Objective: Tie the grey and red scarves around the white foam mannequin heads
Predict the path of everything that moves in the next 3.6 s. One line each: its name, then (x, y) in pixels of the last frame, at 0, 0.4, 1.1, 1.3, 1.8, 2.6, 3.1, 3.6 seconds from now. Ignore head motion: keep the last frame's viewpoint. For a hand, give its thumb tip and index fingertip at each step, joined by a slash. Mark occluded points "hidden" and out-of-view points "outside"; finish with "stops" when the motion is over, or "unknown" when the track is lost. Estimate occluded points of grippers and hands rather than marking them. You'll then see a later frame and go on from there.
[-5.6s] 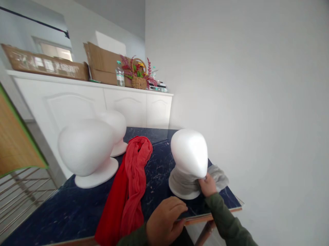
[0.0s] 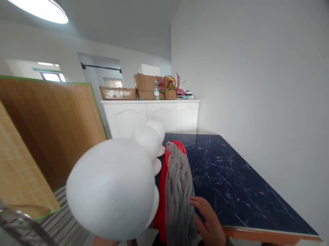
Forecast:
white foam mannequin head: (113, 189) (121, 178) (123, 176) stops
left hand: (127, 222)/(130, 216) (131, 203)/(131, 198) outside/(216, 243) (220, 221)/(219, 205) (217, 214)/(209, 197) (217, 215)/(210, 198) stops
right hand: (199, 217)/(190, 204) (214, 206)/(209, 198) (209, 210)/(204, 203) (207, 211)/(201, 203) (207, 210)/(201, 203) (207, 211)/(201, 203) (209, 211)/(202, 203) (211, 210)/(202, 202)

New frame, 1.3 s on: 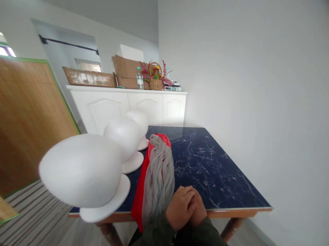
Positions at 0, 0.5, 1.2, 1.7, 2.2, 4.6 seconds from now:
white foam mannequin head: (86, 173) (86, 173) (86, 173) (86, 173) (86, 173) (193, 160)
left hand: (195, 208)/(195, 193) (194, 202)/(188, 187) (193, 202)/(189, 187) (193, 204)/(188, 187) (193, 204)/(188, 187) (184, 193)/(181, 168)

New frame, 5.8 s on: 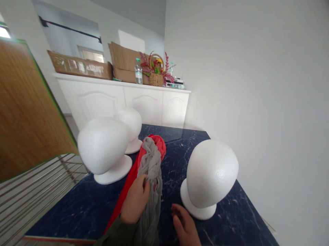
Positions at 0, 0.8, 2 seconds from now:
grey scarf: (151, 180) (146, 176) (169, 220)
left hand: (149, 180)/(150, 180) (156, 203)/(162, 194) (149, 186)/(149, 180)

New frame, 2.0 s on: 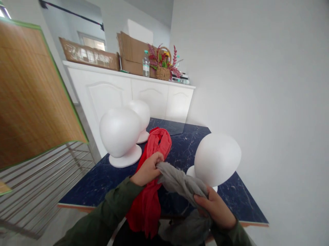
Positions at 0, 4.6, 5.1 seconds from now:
grey scarf: (188, 188) (196, 187) (196, 188)
left hand: (163, 168)/(163, 164) (204, 205)/(208, 192) (200, 197)/(203, 185)

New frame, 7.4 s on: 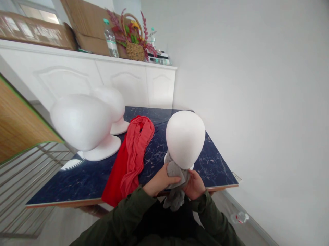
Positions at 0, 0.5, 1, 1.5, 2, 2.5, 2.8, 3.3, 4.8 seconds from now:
white foam mannequin head: (185, 141) (185, 141) (185, 141) (185, 141) (174, 143) (183, 143) (204, 124) (200, 107) (196, 112)
grey scarf: (177, 180) (176, 176) (167, 176) (159, 183) (169, 193) (174, 190) (189, 169) (199, 146) (196, 140)
coral red scarf: (135, 155) (135, 155) (135, 155) (135, 155) (135, 155) (135, 155) (135, 155) (135, 155) (133, 163)
left hand: (181, 178)/(178, 165) (166, 160)/(169, 158) (156, 167)/(162, 159) (152, 186)/(158, 181) (157, 201)/(161, 184) (180, 175)/(170, 151) (196, 155)/(186, 131) unknown
right hand: (187, 170)/(180, 169) (185, 171)/(183, 171) (187, 172)/(185, 176) (184, 175)/(185, 164) (183, 178)/(183, 160) (185, 169)/(185, 155) (200, 149)/(201, 139) (201, 127)/(201, 119) (211, 152)/(211, 152)

